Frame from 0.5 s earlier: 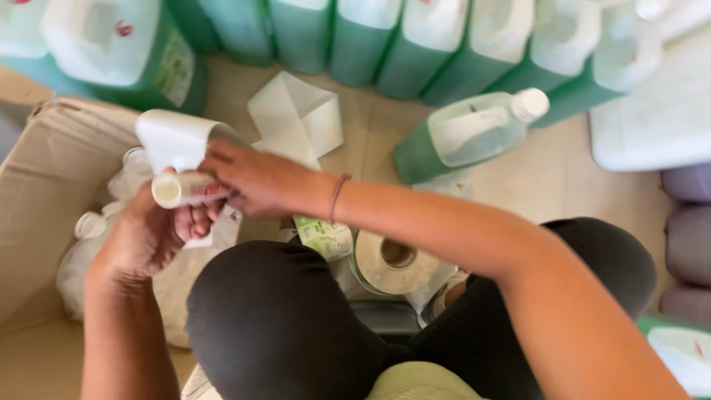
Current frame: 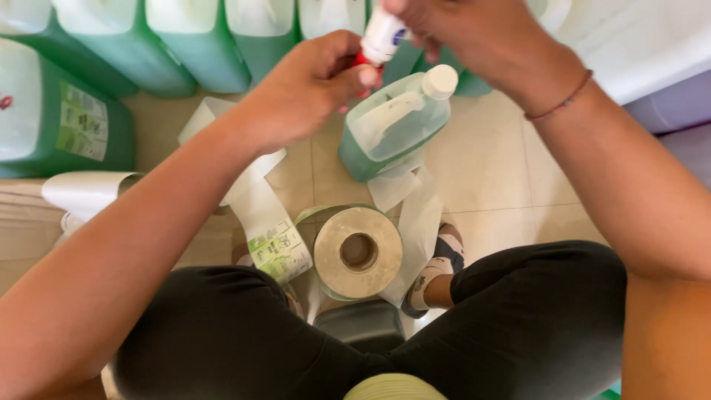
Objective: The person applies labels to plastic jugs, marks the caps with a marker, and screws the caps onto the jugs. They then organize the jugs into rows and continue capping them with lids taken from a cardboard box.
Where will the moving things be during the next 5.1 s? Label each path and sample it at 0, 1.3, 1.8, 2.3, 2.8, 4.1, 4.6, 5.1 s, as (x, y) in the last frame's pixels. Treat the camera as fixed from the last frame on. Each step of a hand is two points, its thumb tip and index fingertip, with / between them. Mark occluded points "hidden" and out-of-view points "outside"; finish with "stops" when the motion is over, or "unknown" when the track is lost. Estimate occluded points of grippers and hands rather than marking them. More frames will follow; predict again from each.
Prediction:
white marker with red tip: (384, 31) (445, 111) (430, 114) (423, 120) (428, 117) (456, 91) (464, 78) (348, 92)
red marker cap: (366, 61) (355, 104) (355, 106) (355, 109) (355, 110) (383, 114) (381, 104) (286, 113)
left hand: (376, 76)/(377, 69) (371, 127)/(358, 106) (370, 127)/(357, 108) (368, 127)/(356, 110) (369, 127)/(356, 112) (411, 128)/(405, 106) (407, 120)/(400, 101) (327, 120)/(304, 117)
right hand: (391, 7)/(401, 29) (415, 124)/(417, 116) (403, 127)/(406, 116) (398, 134)/(401, 126) (401, 132)/(403, 122) (420, 98)/(415, 92) (420, 99)/(407, 77) (389, 125)/(383, 99)

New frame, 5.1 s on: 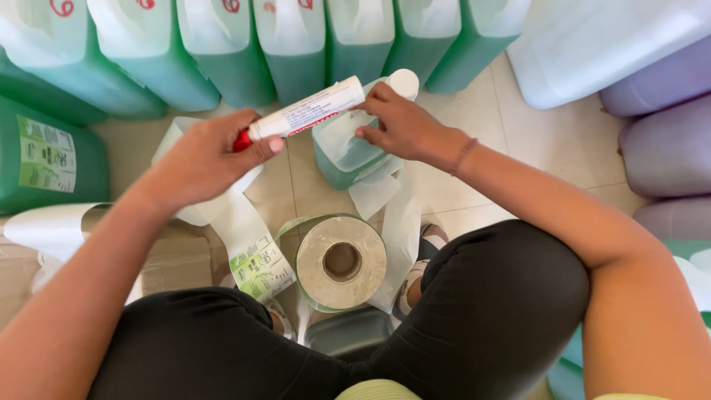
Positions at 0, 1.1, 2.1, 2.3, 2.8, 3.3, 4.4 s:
white marker with red tip: (306, 111) (407, 55) (495, 39) (525, 35) (560, 22) (557, 12) (334, 88)
red marker cap: (242, 140) (391, 107) (492, 79) (507, 67) (543, 44) (548, 25) (285, 103)
white-capped jug of green liquid: (353, 139) (436, 109) (529, 50) (542, 56) (547, 30) (553, 33) hidden
scrap of white backing paper: (373, 193) (373, 193) (373, 193) (373, 193) (373, 193) (373, 193) (433, 161)
left hand: (284, 144)/(265, 140) (416, 107)/(408, 94) (518, 71)/(504, 68) (526, 68)/(511, 62) (561, 49)/(550, 48) (567, 30)/(557, 27) (301, 120)/(296, 102)
right hand: (359, 135)/(350, 108) (447, 99)/(434, 87) (522, 67)/(539, 54) (509, 101)/(536, 96) (529, 85)/(540, 70) (527, 62)/(548, 49) (464, 175)/(455, 169)

